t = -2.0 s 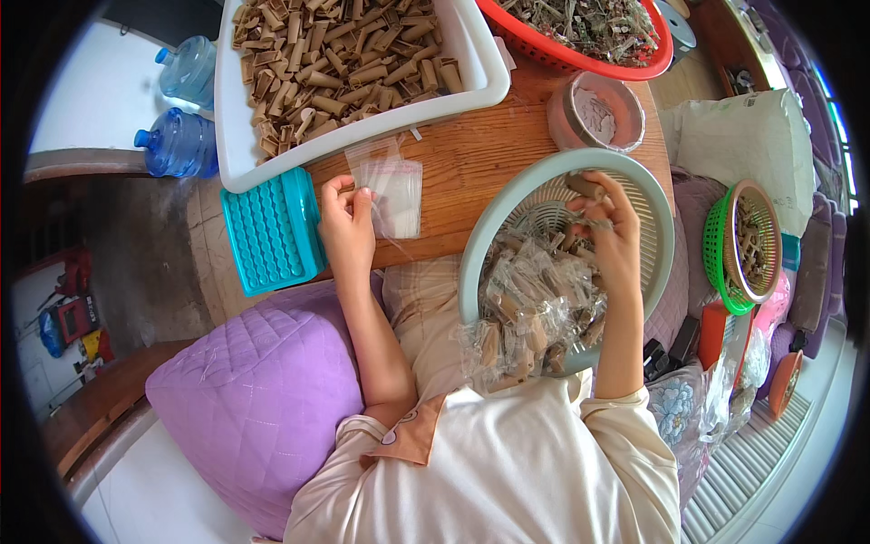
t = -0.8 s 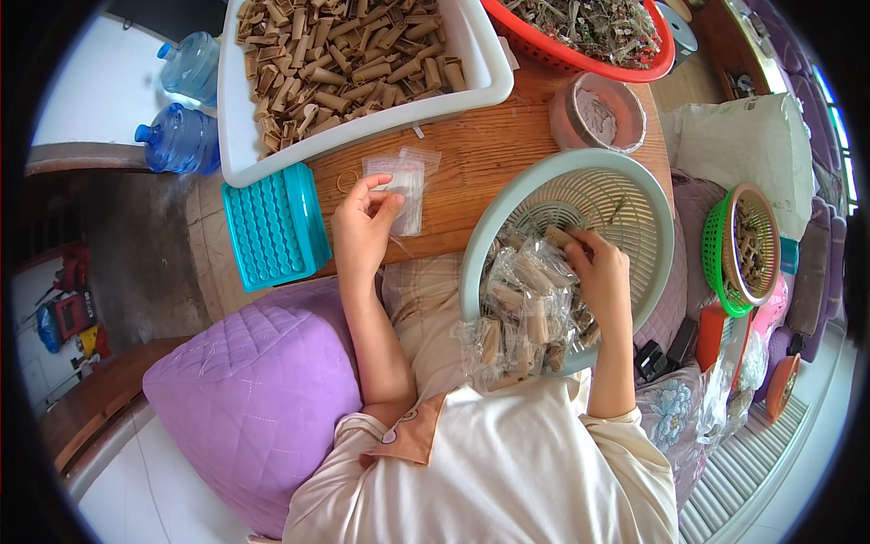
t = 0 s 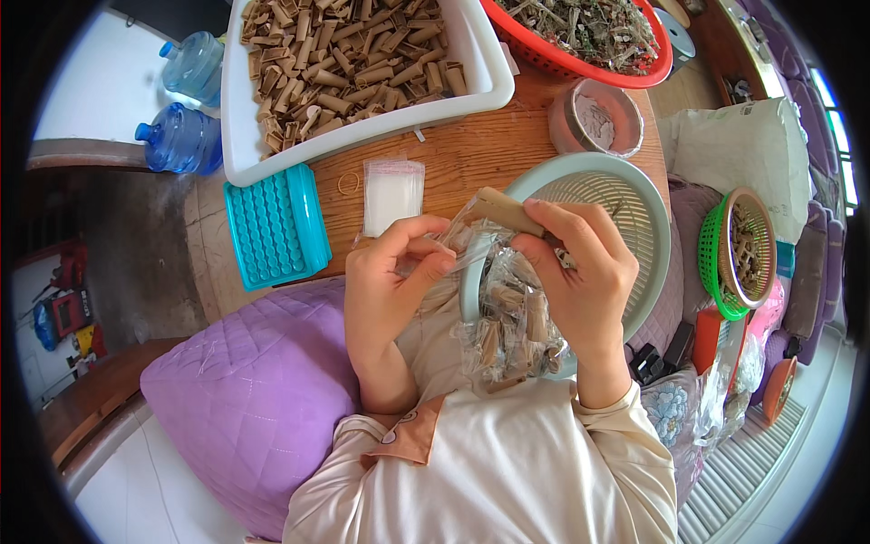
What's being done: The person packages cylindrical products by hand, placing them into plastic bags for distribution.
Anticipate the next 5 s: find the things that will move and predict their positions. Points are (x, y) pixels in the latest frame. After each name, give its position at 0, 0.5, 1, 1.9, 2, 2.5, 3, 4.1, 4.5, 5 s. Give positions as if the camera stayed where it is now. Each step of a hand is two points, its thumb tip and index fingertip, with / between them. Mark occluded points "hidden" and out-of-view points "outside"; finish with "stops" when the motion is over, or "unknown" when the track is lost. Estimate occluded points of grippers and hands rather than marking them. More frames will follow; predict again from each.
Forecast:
brown cardboard tube: (510, 212) (483, 245) (490, 252) (491, 260) (492, 259) hidden hidden (497, 310) (506, 300) (518, 287)
small clear plastic bag: (465, 234) (468, 253) (476, 264) (501, 247) (503, 251) (497, 276) (481, 323) (497, 300) (497, 317) (522, 285)
left hand: (451, 255)/(439, 223) (481, 266)/(465, 220) (493, 275)/(481, 232) (490, 250)/(480, 207) (493, 254)/(482, 207) (483, 268)/(488, 254) (440, 230)/(438, 222) (466, 275)/(460, 265) (493, 276)/(497, 268) (409, 236)/(418, 238)
right hand: (522, 238)/(534, 208) (512, 255)/(506, 228) (505, 245)/(507, 221) (510, 239)/(497, 214) (510, 240)/(492, 221) (499, 274)/(489, 236) (502, 319)/(482, 294) (514, 307)/(501, 270) (518, 306)/(499, 267) (560, 293)/(531, 254)

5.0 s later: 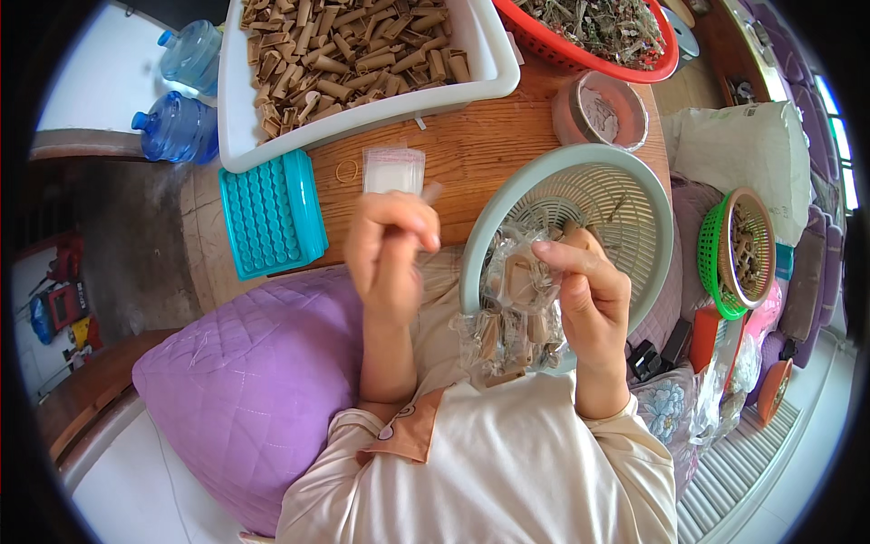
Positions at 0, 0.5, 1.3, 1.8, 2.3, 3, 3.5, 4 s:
brown cardboard tube: (519, 279) (518, 314) (531, 262) hidden hidden hidden hidden hidden
small clear plastic bag: (523, 276) (524, 304) (531, 262) hidden hidden hidden hidden hidden
brown cardboard tube: hidden hidden hidden hidden (616, 218) (580, 249) (521, 239) (562, 205)
small clear plastic bag: hidden hidden hidden (391, 187) (382, 172) (531, 357) (540, 243) (516, 262)
left hand: (409, 224)/(418, 226) (511, 271)/(489, 268) (389, 179)/(379, 187) (373, 190)/(354, 193) (372, 181)/(358, 177) (501, 343)/(510, 237) (507, 265)/(495, 210) (491, 244)/(491, 230)
right hand: (565, 284)/(535, 244) (579, 280)/(529, 253) (570, 259)/(580, 241) (558, 240)/(573, 222) (616, 233)/(626, 206) (611, 242)/(600, 197) (531, 261)/(528, 219) (562, 229)/(565, 190)

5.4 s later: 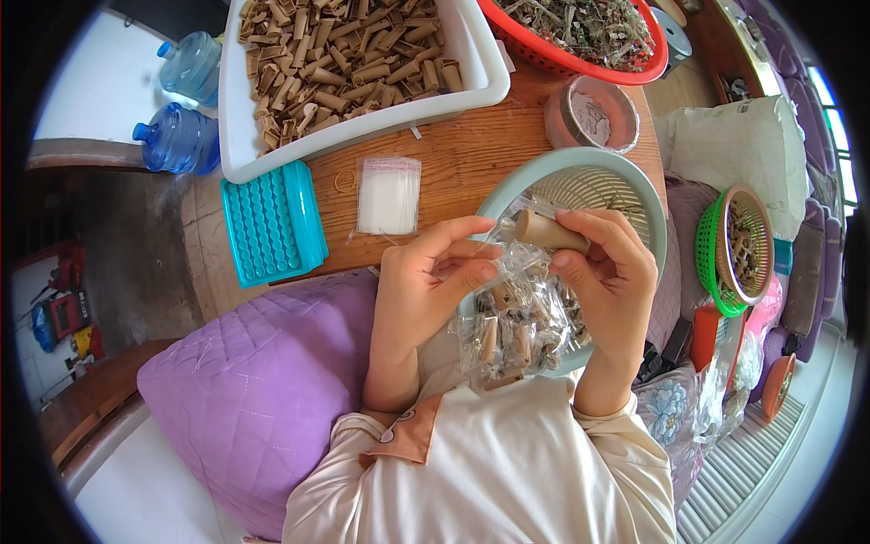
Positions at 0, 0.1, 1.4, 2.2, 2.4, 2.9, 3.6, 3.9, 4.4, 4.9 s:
brown cardboard tube: (549, 233) (546, 239) (537, 248) (502, 257) (494, 265) (477, 283) (482, 276) (481, 271) (489, 262) (495, 279)
small clear plastic bag: (508, 234) (499, 240) (506, 245) (505, 258) (510, 262) (492, 263) (498, 270) (493, 264) (494, 263) (503, 264)
left hand: (496, 266)/(485, 221) (501, 269)/(492, 223) (511, 274)/(498, 220) (505, 281)/(483, 202) (497, 271)/(469, 193) (478, 250)/(448, 186) (493, 262)/(467, 198) (482, 258)/(454, 194) (490, 267)/(449, 191) (505, 270)/(483, 249)
right hand: (549, 258)/(560, 216) (547, 263)/(555, 221) (541, 268)/(544, 236) (507, 282)/(513, 241) (494, 296)/(501, 254) (504, 284)/(529, 222) (517, 270)/(516, 248) (491, 287)/(503, 258) (508, 262)/(496, 218) (506, 267)/(521, 219)

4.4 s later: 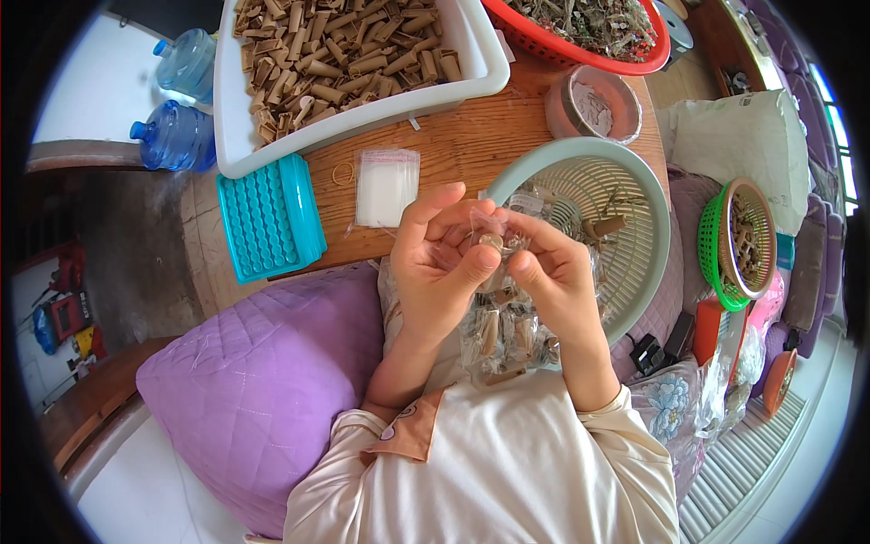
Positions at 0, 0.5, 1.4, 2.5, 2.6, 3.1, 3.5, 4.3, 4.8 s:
brown cardboard tube: (489, 256) (496, 273) hidden (517, 331) (528, 343) (532, 258) (532, 258) hidden hidden
small clear plastic bag: (495, 256) (504, 257) (504, 273) (529, 325) (537, 327) (534, 261) (534, 261) hidden hidden
small clear plastic bag: hidden hidden hidden hidden hidden (389, 185) (389, 185) (385, 185) (382, 168)
left hand: (491, 260)/(448, 183) (506, 263)/(484, 242) (496, 250)/(496, 233) (500, 286)/(489, 281) (513, 305)/(493, 287) (418, 237)/(397, 227) (401, 237)/(409, 232) (372, 186)/(358, 185) (379, 177)/(373, 175)
right hand: (509, 255)/(497, 210) (507, 260)/(522, 212) (507, 255)/(498, 233) (561, 287)/(530, 297) (568, 285)/(561, 309) (593, 260)/(595, 233) (618, 239)/(618, 229) (625, 235)/(626, 211) (609, 236)/(603, 211)

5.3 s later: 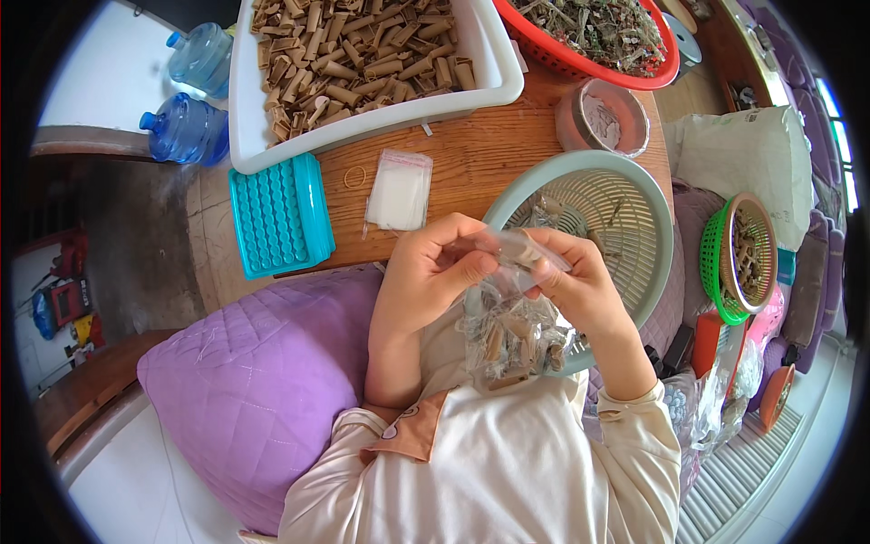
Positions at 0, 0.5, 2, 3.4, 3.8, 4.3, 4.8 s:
brown cardboard tube: (519, 256) (599, 234) (514, 250) hidden (502, 322) (514, 302) (525, 281)
small clear plastic bag: (514, 258) (493, 210) (508, 250) hidden (502, 312) (513, 297) (524, 281)
left hand: (497, 262)/(497, 235) (490, 246)/(471, 207) (522, 268)/(508, 225) (507, 255)/(515, 242) (361, 209)/(361, 199) (487, 252)/(491, 244) (470, 251)/(482, 248)
right hand: (531, 267)/(501, 243) (606, 246)/(614, 208) (531, 240)/(549, 231) (518, 270)/(509, 239) (526, 300)/(509, 277) (514, 298)/(506, 277) (573, 268)/(546, 254)

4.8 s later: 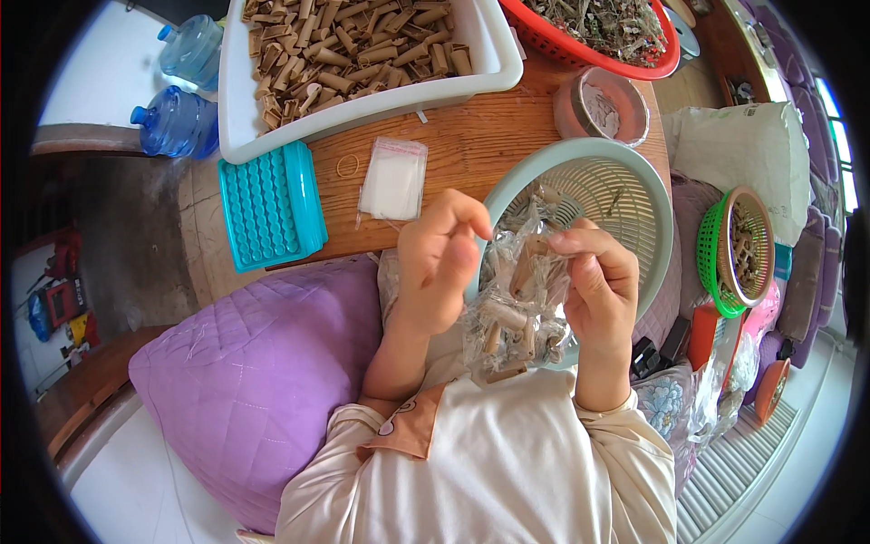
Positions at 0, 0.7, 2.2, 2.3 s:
brown cardboard tube: (527, 269) (533, 291) hidden hidden
small clear plastic bag: (527, 269) (539, 285) (582, 246) (548, 268)
left hand: (470, 238)/(482, 236) (510, 236)/(503, 229) unknown
right hand: (576, 257)/(549, 242) (599, 232)/(577, 267) (618, 218)/(638, 251) (567, 259)/(584, 269)

